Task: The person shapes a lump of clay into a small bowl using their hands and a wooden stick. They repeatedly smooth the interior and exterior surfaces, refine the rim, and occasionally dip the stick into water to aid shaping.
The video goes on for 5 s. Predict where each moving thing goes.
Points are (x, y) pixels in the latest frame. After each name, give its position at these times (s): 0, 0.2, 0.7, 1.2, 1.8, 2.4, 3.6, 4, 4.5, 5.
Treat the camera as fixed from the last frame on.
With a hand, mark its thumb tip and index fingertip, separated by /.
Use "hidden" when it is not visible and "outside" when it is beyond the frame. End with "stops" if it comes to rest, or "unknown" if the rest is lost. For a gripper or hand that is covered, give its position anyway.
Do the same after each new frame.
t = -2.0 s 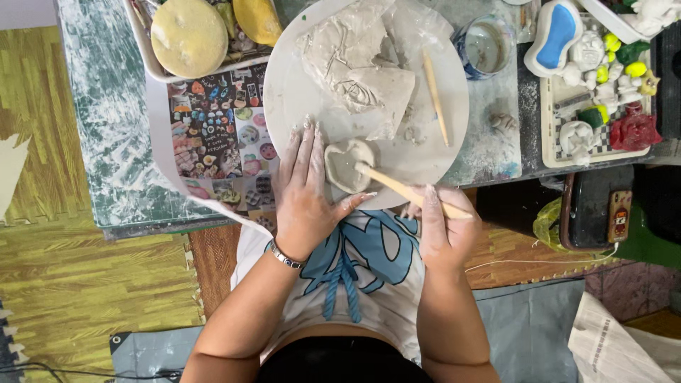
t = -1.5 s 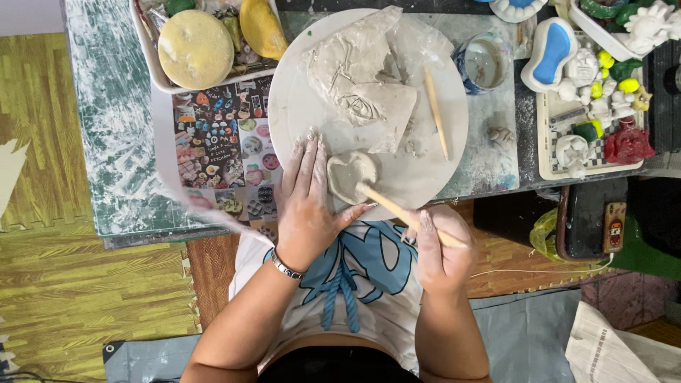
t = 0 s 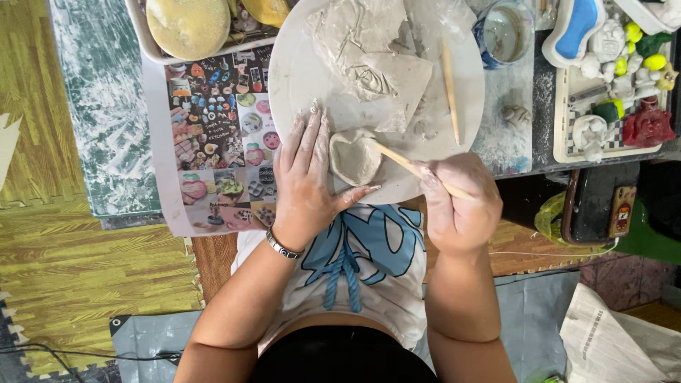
wooden modeling stick with clay-coated tip: (419, 170) (422, 186) (409, 173) (410, 186) (393, 198) (389, 208) (432, 196) (434, 189) (411, 193) (392, 182)
right hand: (428, 169)/(424, 165) (430, 175)/(425, 175) (421, 172)/(413, 168) (427, 180)/(417, 179) (407, 210)/(402, 204) (396, 220)/(394, 214) (458, 196)/(446, 196) (466, 188)/(458, 188) (430, 195)/(422, 192) (394, 225)/(385, 218)

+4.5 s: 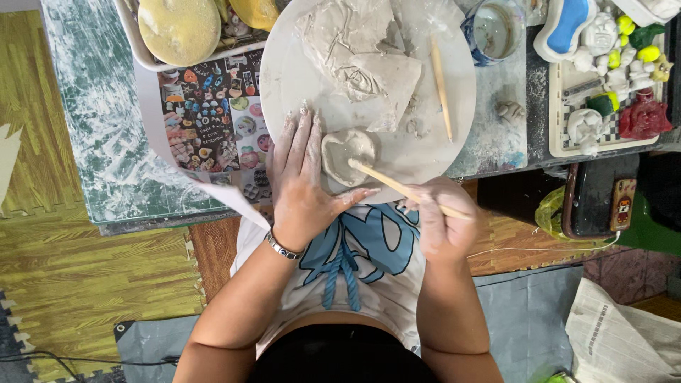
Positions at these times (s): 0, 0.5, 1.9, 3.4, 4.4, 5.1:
wooden modeling stick with clay-coated tip: (410, 191) (390, 181) (410, 156) (415, 160) (444, 191) (416, 193)
small heart-shaped clay bowl: (348, 156) (348, 156) (365, 162) (365, 157) (372, 162) (370, 168)
left hand: (372, 191)/(313, 121) (368, 184)/(316, 123) (374, 191)/(327, 141) (377, 202)/(325, 135) (376, 178)/(364, 131) (360, 170)/(362, 126)
right hand: (429, 194)/(420, 190) (393, 224)/(384, 217) (368, 189)/(393, 182) (371, 196)/(400, 188) (410, 214)/(414, 202) (421, 186)/(413, 181)

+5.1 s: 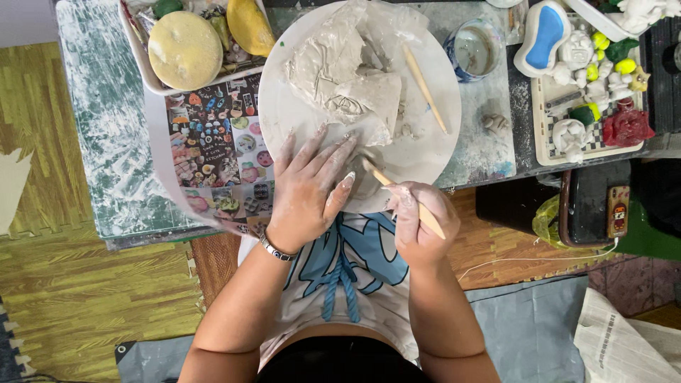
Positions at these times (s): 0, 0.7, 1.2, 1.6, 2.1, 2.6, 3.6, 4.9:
wooden modeling stick with clay-coated tip: (403, 198) (407, 191) (403, 195) (398, 201) (395, 203) (418, 196) (407, 201) (399, 210)
left hand: (351, 179)/(352, 139) (352, 182)/(353, 143) (351, 183)/(353, 143) (345, 182)/(349, 139) (342, 180)/(349, 140) (353, 190)/(347, 145) (365, 191)/(349, 143) (357, 215)/(341, 137)
right hand: (407, 191)/(400, 187) (408, 183)/(403, 181) (404, 185)/(397, 184) (401, 192)/(395, 191) (397, 199)/(390, 197) (430, 201)/(412, 192) (413, 196)/(402, 193) (400, 214)/(385, 205)

